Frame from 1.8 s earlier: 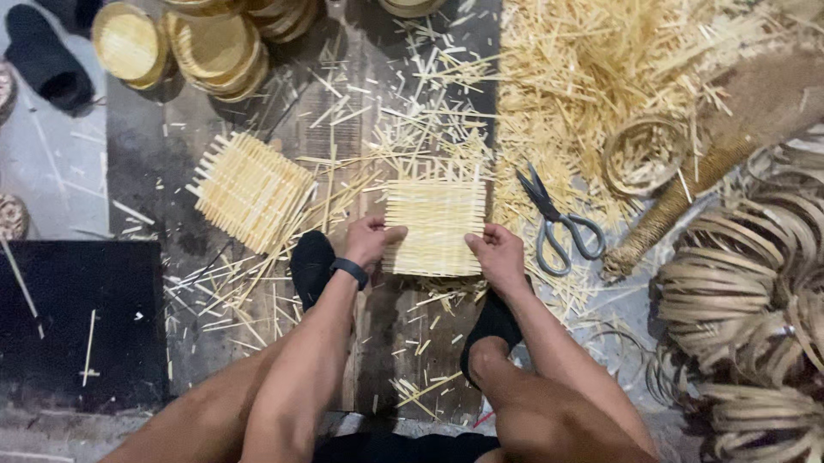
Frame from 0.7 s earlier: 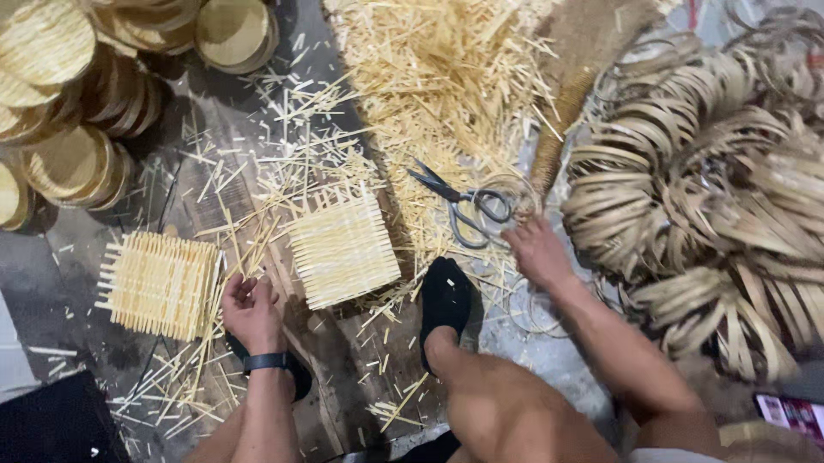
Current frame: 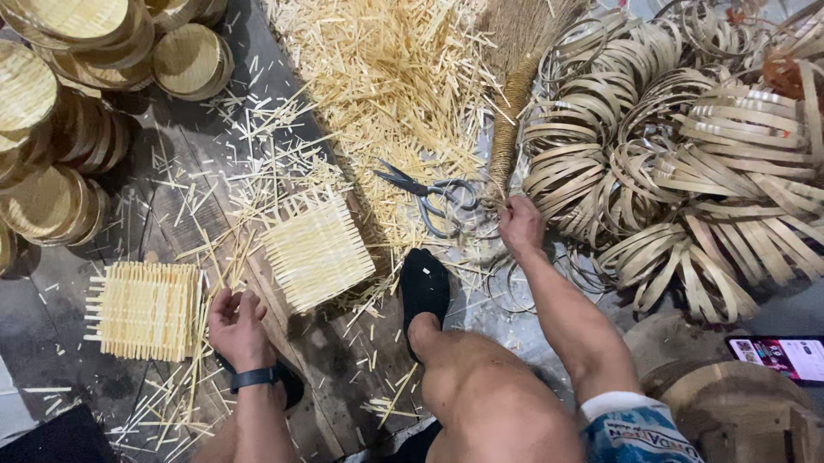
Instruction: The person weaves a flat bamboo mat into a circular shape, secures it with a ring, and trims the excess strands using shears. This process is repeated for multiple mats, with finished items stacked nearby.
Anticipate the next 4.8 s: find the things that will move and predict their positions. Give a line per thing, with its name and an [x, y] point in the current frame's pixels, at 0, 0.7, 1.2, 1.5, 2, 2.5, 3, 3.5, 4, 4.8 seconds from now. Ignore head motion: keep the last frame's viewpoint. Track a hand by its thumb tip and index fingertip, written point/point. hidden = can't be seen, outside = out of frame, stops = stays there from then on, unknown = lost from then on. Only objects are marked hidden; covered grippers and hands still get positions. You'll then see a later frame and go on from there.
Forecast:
thin bamboo ring: [482, 212] [448, 271] [415, 271] [400, 304] [385, 304] [339, 269] [349, 278] [338, 249] stops
left hand: [246, 294]/[228, 289] [413, 238]/[422, 240] [375, 234]/[380, 245] [319, 209]/[352, 256] [284, 229]/[317, 274] [275, 230]/[286, 240] [300, 229]/[305, 250] [306, 260]/[301, 257] stops
right hand: [499, 205]/[505, 203] [490, 246]/[490, 240] [411, 246]/[409, 219] [364, 269]/[335, 259] [329, 290]/[321, 272] [350, 200]/[354, 230] [349, 217]/[367, 240] [364, 232]/[369, 223] stops

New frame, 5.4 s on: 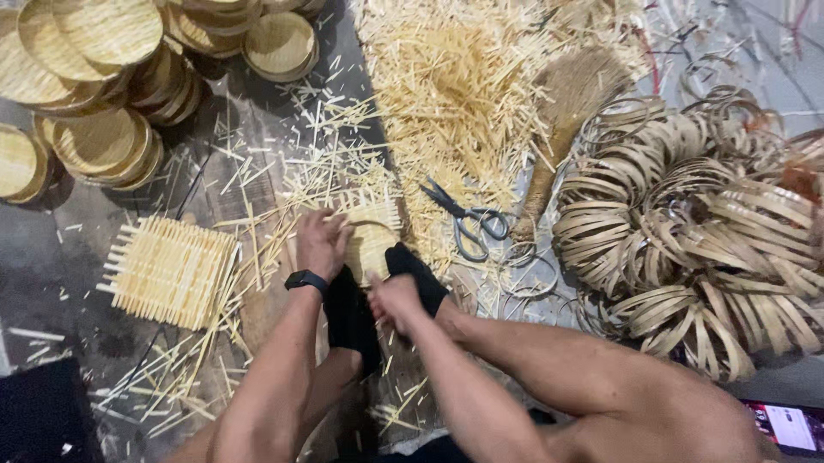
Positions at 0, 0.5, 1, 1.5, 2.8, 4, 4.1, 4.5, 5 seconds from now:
large metal shears: [463, 219] [463, 219] [463, 219] [463, 219] [459, 222] [468, 240] [471, 256] [435, 257] [442, 247]
small speckled block: hidden hidden hidden hidden [364, 251] [361, 251] [362, 251] [373, 247] [381, 247]
left hand: [350, 226]/[346, 214] [359, 214]/[355, 212] [361, 215]/[359, 222] [332, 239]/[326, 244] [370, 273]/[363, 229] [369, 260]/[341, 234] [377, 257]/[343, 236] [395, 253]/[354, 241] [390, 262]/[363, 232]
right hand: [363, 270]/[369, 294] [367, 270]/[376, 288] [376, 223]/[396, 240] [331, 222]/[348, 223] [474, 250]/[480, 230] [473, 263]/[478, 249] [471, 275]/[486, 271] [436, 268]/[458, 261] [457, 253]/[467, 241]

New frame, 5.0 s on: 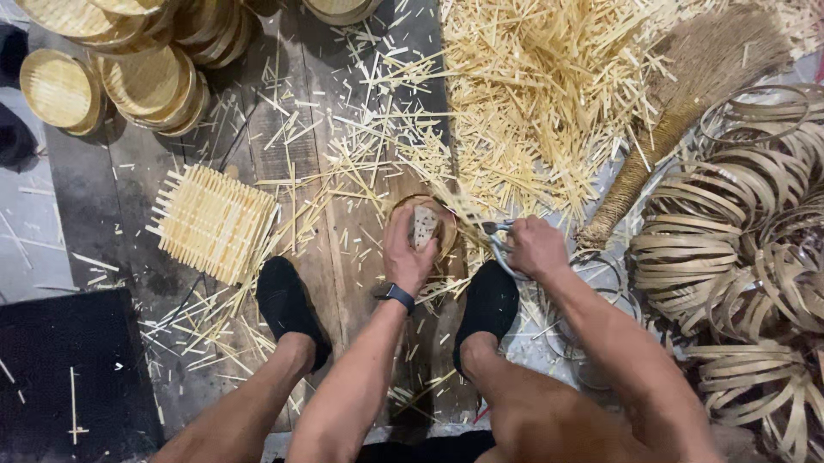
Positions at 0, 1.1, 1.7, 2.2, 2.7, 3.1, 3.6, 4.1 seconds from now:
large metal shears: [492, 234] [488, 230] [480, 225] [479, 222] [477, 222] [476, 221] [475, 218] [483, 219]
left hand: [432, 242]/[408, 207] [440, 240]/[401, 213] [432, 257]/[423, 210] [431, 261]/[415, 213] [429, 251]/[417, 213] [422, 252]/[424, 217] [432, 247]/[421, 219] [425, 256]/[428, 228]
right hand: [508, 243]/[521, 231] [496, 249]/[520, 226] [500, 241]/[516, 221] [488, 241]/[513, 218] [495, 235]/[512, 221] stops

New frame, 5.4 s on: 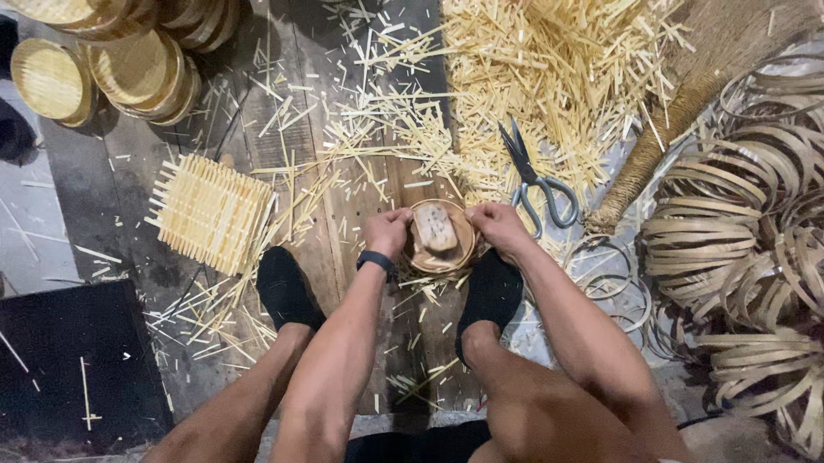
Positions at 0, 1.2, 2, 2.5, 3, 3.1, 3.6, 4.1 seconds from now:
woven bamboo mat: hidden [425, 229] [355, 125] [293, 33] stops
woven bamboo mat: [212, 215] [212, 215] [212, 215] [212, 215] [213, 208] [207, 207] [419, 228] [412, 231]
small speckled block: [435, 228] [460, 244] [456, 250] hidden hidden hidden hidden hidden
round wooden disc: [439, 239] [447, 252] [438, 249] [427, 232] [420, 232] [420, 232] hidden hidden
left hand: [410, 211]/[408, 210] [401, 207]/[409, 209] [424, 228]/[433, 240] [371, 214]/[356, 201] [242, 235]/[232, 235] [216, 230]/[207, 221] [407, 287]/[421, 266] [381, 236]/[375, 229]
right hand: [462, 216]/[460, 219] [454, 243]/[451, 237] [462, 243]/[452, 247] [451, 231]/[445, 227] [447, 236]/[442, 226] [451, 235]/[445, 226] [455, 229]/[457, 224] [444, 232]/[456, 226]

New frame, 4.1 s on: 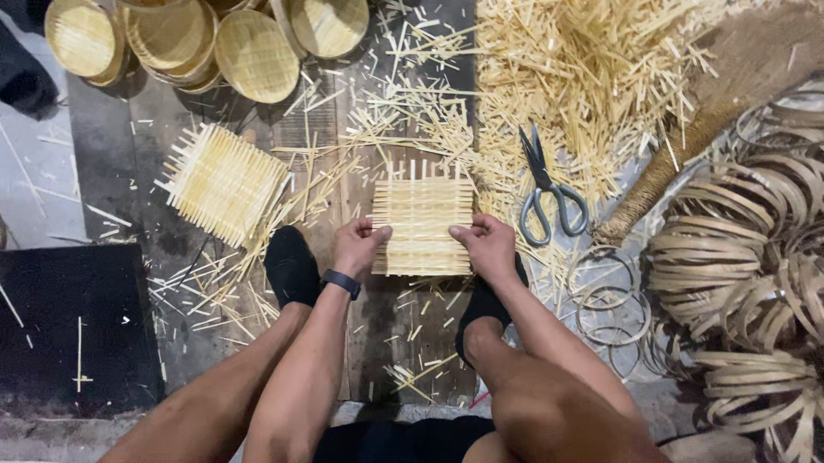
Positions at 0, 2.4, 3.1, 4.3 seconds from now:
thin bamboo ring: hidden hidden [416, 244] [423, 298]
left hand: [390, 228]/[384, 221] [267, 390]/[239, 381] [331, 174]/[345, 213] [417, 195]/[429, 240]
right hand: [454, 230]/[465, 225] [783, 309]/[764, 249] [497, 194]/[461, 178] [434, 297]/[417, 288]

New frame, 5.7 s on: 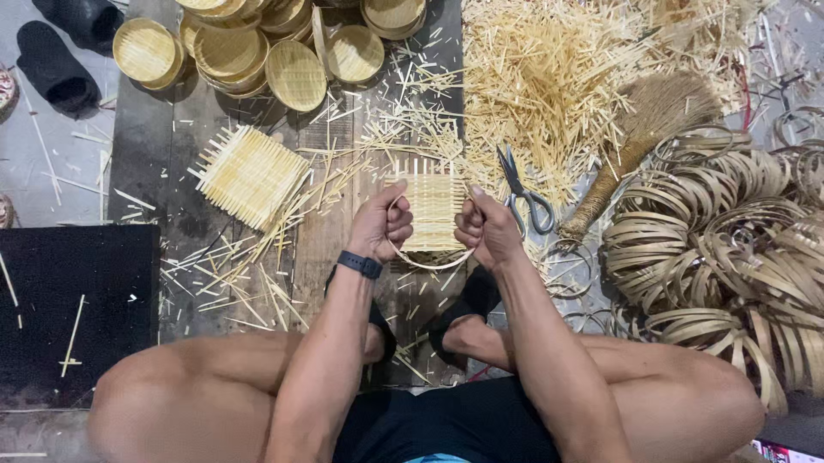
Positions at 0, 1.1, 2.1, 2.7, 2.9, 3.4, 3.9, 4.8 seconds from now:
left hand: [399, 181]/[396, 202] [391, 219]/[385, 213] [397, 215]/[391, 215] [428, 192]/[428, 184] [425, 189]/[426, 189] [423, 194]/[420, 198] [400, 198]/[388, 201] [432, 228]/[434, 226]
right hand: [478, 186]/[470, 211] [451, 214]/[457, 209] [450, 211]/[456, 208] [416, 248]/[416, 269] [415, 249]/[419, 264] [439, 205]/[449, 223] [395, 192]/[411, 196] [541, 228]/[552, 222]

